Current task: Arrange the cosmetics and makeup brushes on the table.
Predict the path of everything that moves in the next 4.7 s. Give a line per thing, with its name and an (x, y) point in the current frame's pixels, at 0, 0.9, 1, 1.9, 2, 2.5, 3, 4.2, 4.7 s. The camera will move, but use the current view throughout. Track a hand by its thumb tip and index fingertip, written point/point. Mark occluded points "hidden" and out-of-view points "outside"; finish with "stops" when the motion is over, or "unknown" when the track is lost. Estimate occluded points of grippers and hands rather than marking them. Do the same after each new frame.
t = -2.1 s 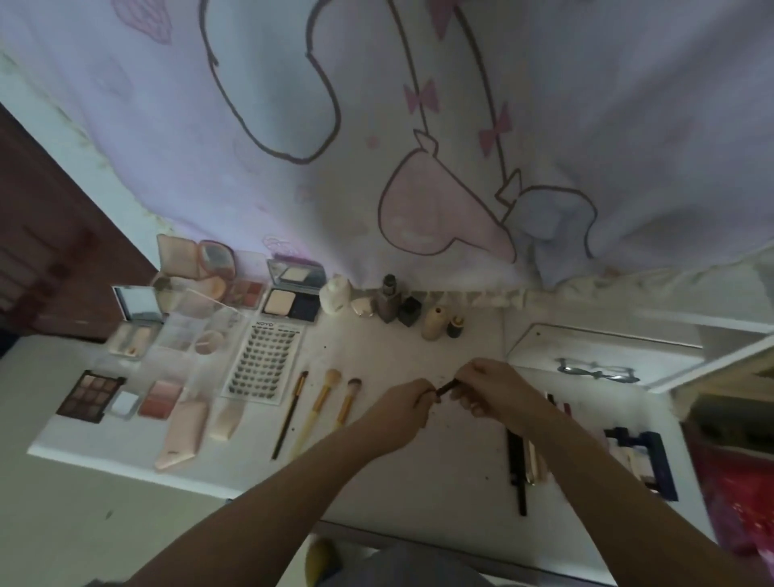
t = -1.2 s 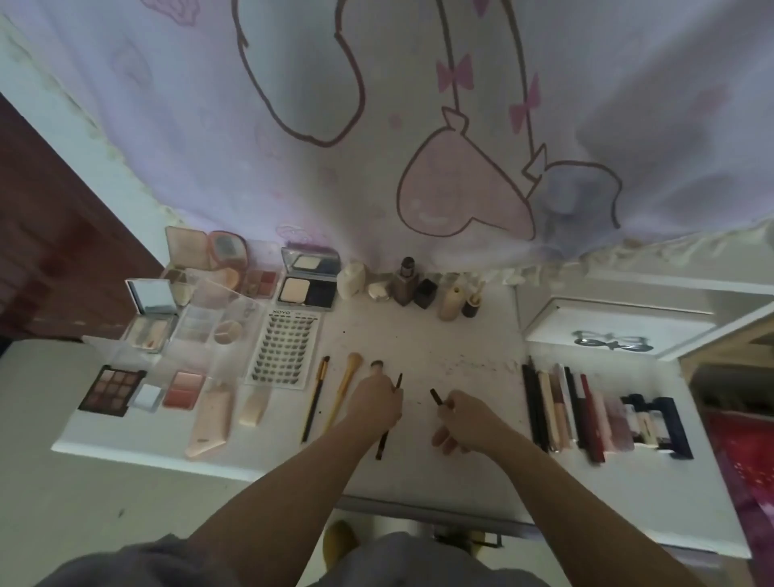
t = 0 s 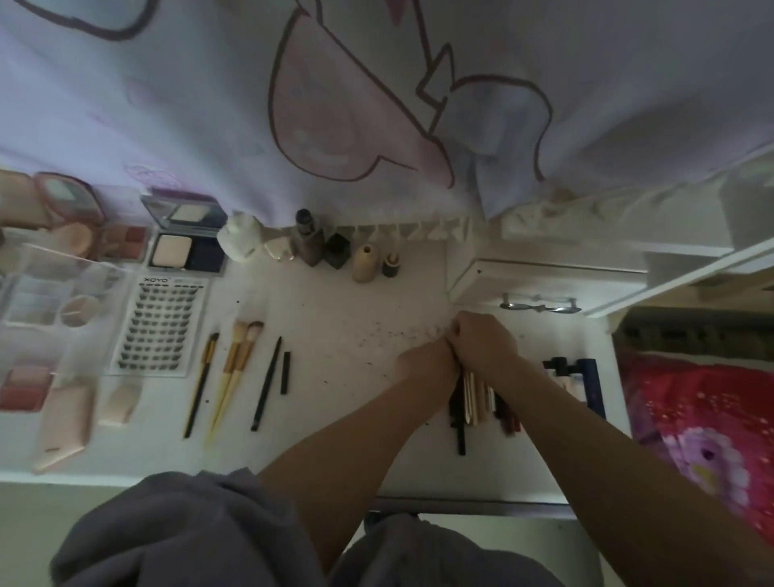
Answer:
slim black makeup pen: (453, 393) (327, 375) (319, 376) (300, 367) (300, 375) stops
short black makeup pen cap: hidden (340, 371) (331, 374) (316, 382) stops
long black eyebrow pencil: (461, 409) (461, 409) (461, 409) (461, 409) (461, 409) (453, 396) (398, 331) (337, 389) (334, 384)
left hand: (446, 356)/(440, 361) (333, 369)/(330, 370) (321, 370)/(318, 373) (306, 324)/(289, 340) (317, 316)/(304, 326) (439, 349)/(436, 358) (397, 332)/(401, 348) (339, 322)/(319, 337) (451, 364)/(442, 363)
right hand: (452, 325)/(457, 336) (332, 363)/(329, 391) (328, 365)/(325, 390) (328, 355)/(341, 376) (362, 344)/(373, 366) (448, 316)/(459, 327) (397, 318)/(400, 340) (349, 365)/(359, 378) (467, 333)/(475, 340)

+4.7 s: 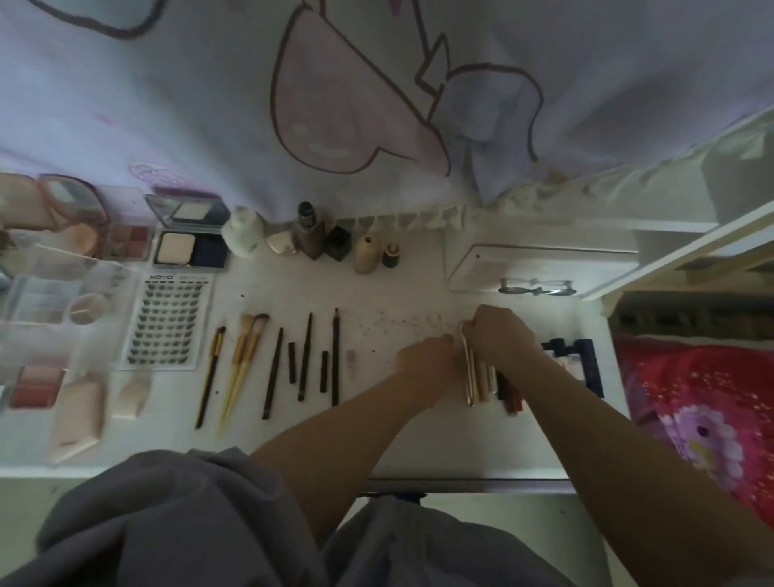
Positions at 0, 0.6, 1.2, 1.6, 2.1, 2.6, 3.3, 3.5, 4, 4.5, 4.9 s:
gold mascara tube: (468, 367) (415, 344) (331, 348) (351, 329) (384, 329) (387, 321) (378, 320) (386, 325) (385, 328) (380, 327) (382, 334)
mascara wand with gold handle: hidden (427, 330) (378, 326) (399, 312) (429, 317) (434, 312) (423, 312) (433, 318) (425, 323) (422, 321) (426, 331)
left hand: (453, 349)/(444, 349) (419, 344)/(404, 344) (365, 332)/(349, 337) (385, 317)/(374, 314) (410, 318)/(397, 313) (414, 315)/(402, 306) (405, 317)/(390, 308) (410, 322)/(399, 306) (409, 330)/(396, 317) (402, 332)/(394, 317) (402, 338)/(387, 328)
right hand: (468, 318)/(476, 325) (417, 309)/(426, 333) (366, 314)/(372, 341) (391, 288)/(389, 327) (417, 294)/(421, 337) (421, 288)/(421, 332) (414, 306)/(411, 325) (421, 289)/(418, 335) (415, 310)/(416, 336) (412, 316)/(406, 333) (412, 314)/(404, 350)

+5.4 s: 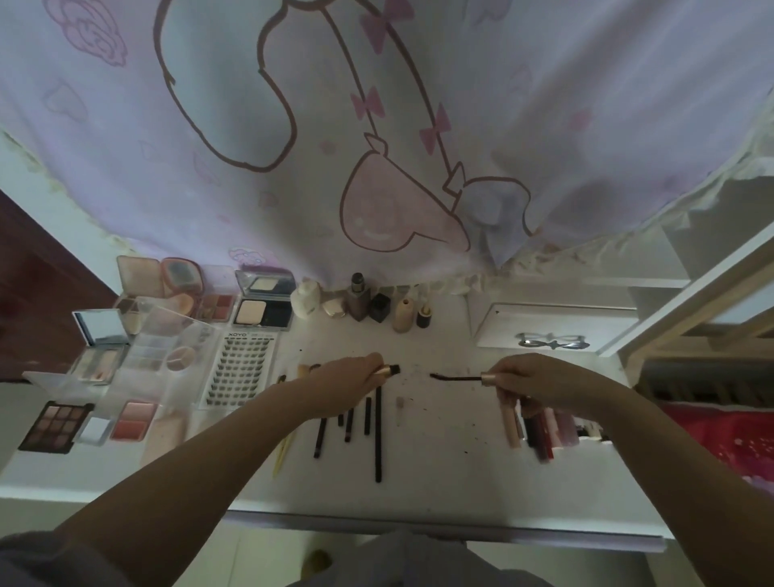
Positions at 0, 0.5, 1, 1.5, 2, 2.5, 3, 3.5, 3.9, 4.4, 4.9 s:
gold mascara tube: (385, 372) (416, 406) (391, 402) (388, 409) stops
mascara wand with gold handle: (474, 379) (446, 400) (404, 398) (400, 410) stops
peach-pink cosmetic tube: (510, 424) (510, 424) (510, 424) (506, 410) (468, 388) (417, 362) (418, 358) (425, 353) stops
applicator wand with rose-brown handle: hidden hidden hidden hidden hidden hidden (436, 355) (450, 350) stops
left hand: (388, 373)/(378, 382) (423, 386)/(404, 401) (397, 375)/(377, 391) (502, 409)/(493, 406) (465, 401)/(458, 396) (421, 366)/(413, 369) (423, 356)/(406, 367) (430, 349)/(410, 362) (434, 348)/(414, 359) (432, 350)/(412, 360) (429, 352)/(410, 363)
right hand: (487, 376)/(486, 388) (445, 407)/(453, 420) (407, 409)/(418, 416) (499, 374)/(508, 388) (462, 370)/(475, 402) (419, 349)/(427, 377) (438, 349)/(436, 356) (448, 336)/(445, 359) (449, 335)/(447, 358) (453, 339)/(451, 357) (458, 341)/(454, 362)

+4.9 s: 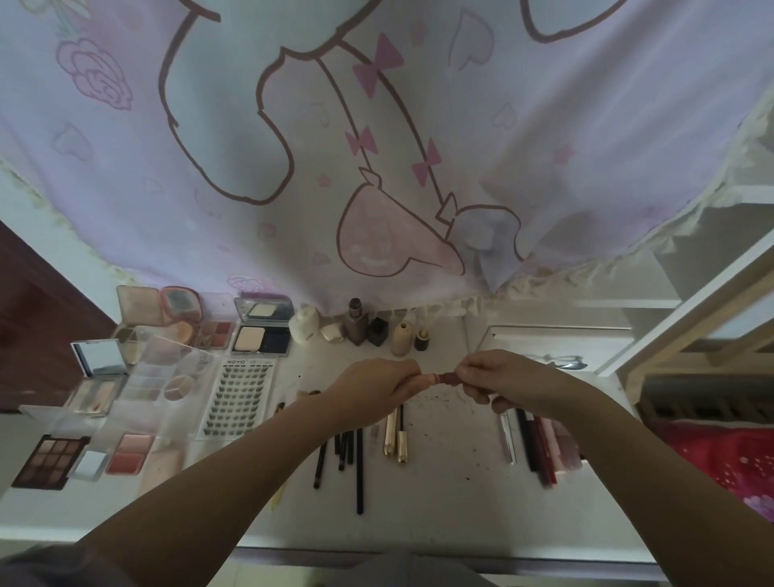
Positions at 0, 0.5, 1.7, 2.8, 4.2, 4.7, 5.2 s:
peach-pink cosmetic tube: (424, 380) (412, 403) (412, 433) stops
applicator wand with rose-brown handle: (450, 379) (469, 397) (424, 428) stops
slim silver mascara tube: (508, 438) hidden (506, 430) (418, 392) (433, 383) (433, 386) (422, 398)
mascara wand with silver handle: hidden hidden hidden (436, 389) (454, 383) (462, 384) (491, 402)
left hand: (427, 377)/(408, 389) (417, 400)/(408, 421) (495, 427)/(485, 436) (422, 390)/(407, 393) (436, 382)/(422, 384) (438, 385)/(421, 388) (416, 395)/(407, 401)
right hand: (456, 366)/(452, 387) (485, 414)/(474, 412) (485, 385)/(498, 397) (433, 378)/(439, 400) (450, 372)/(451, 393) (447, 383)/(444, 389) (507, 404)/(502, 408)

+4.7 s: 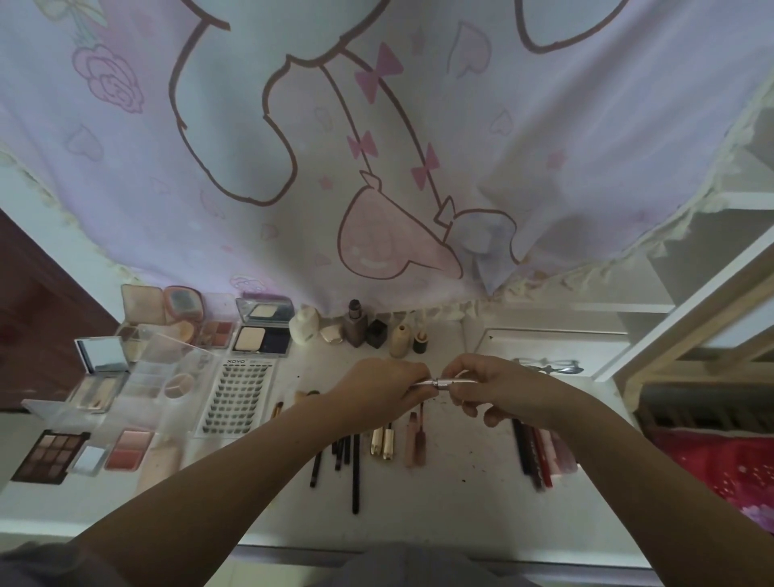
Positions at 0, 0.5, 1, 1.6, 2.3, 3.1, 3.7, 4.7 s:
slim silver mascara tube: (428, 384) (417, 397) (434, 432) (421, 443) stops
mascara wand with silver handle: (457, 382) (490, 401) (474, 415) (469, 455) stops
thick black liner pen: (521, 447) (521, 447) (521, 447) (521, 442) (494, 410) (488, 461) (452, 443) (435, 449)
thick black liner cap: hidden hidden hidden hidden hidden hidden (496, 425) (468, 442)
dark red lip gloss tube: (533, 459) (533, 459) (533, 459) (533, 459) (533, 459) (533, 459) (533, 459) (530, 427)
left hand: (434, 384)/(418, 387) (413, 395)/(404, 401) (441, 414)/(422, 423) (491, 405)/(480, 407) (491, 420)/(484, 418) (486, 459)/(478, 462) (456, 414)/(448, 439) (519, 423)/(504, 424)
right hand: (443, 382)/(440, 388) (502, 405)/(497, 409) (460, 434)/(467, 443) (510, 387)/(518, 394) (488, 387)/(502, 407) (491, 459)/(497, 478) (494, 425)/(504, 437) (518, 393)/(533, 412)

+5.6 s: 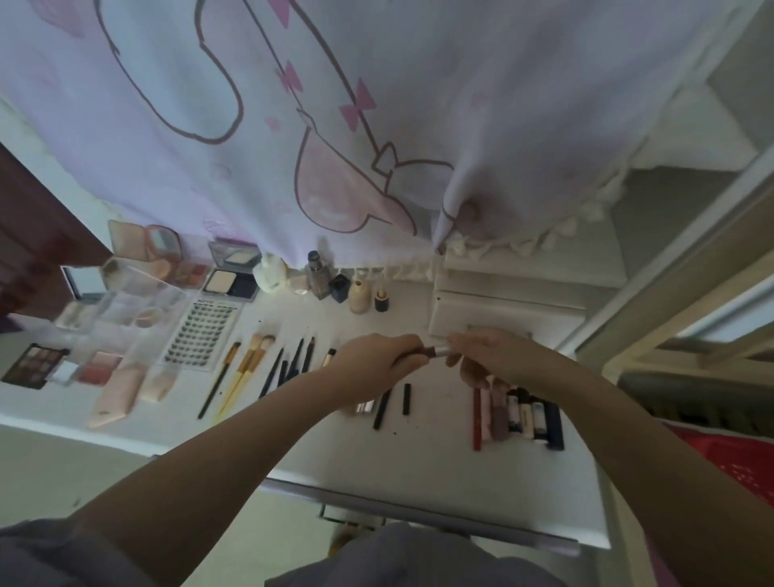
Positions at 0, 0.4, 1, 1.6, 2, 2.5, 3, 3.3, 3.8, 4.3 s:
dark red lip gloss tube: (427, 352) (427, 338) (434, 337) (438, 340) (440, 347) (440, 348) (437, 351) (435, 356) (398, 361) (418, 401)
lip gloss wand with silver cap: (444, 351) (453, 338) (465, 338) (467, 341) (464, 348) (464, 350) (465, 353) (463, 359) (490, 378) (441, 400)
left hand: (423, 354)/(416, 360) (427, 340)/(422, 342) (436, 338)/(426, 340) (440, 342)/(429, 343) (440, 348)/(430, 347) (439, 348)/(430, 347) (435, 351)/(425, 350) (434, 357)/(425, 354) (394, 362)/(390, 370) (424, 381)/(404, 388)
right hand: (444, 332)/(448, 366) (453, 314)/(456, 354) (459, 313)/(464, 352) (463, 323)/(467, 357) (463, 338)/(468, 358) (463, 337)/(465, 365) (462, 338)/(461, 361) (460, 347)/(452, 364) (500, 389)/(507, 396) (439, 423)/(445, 426)

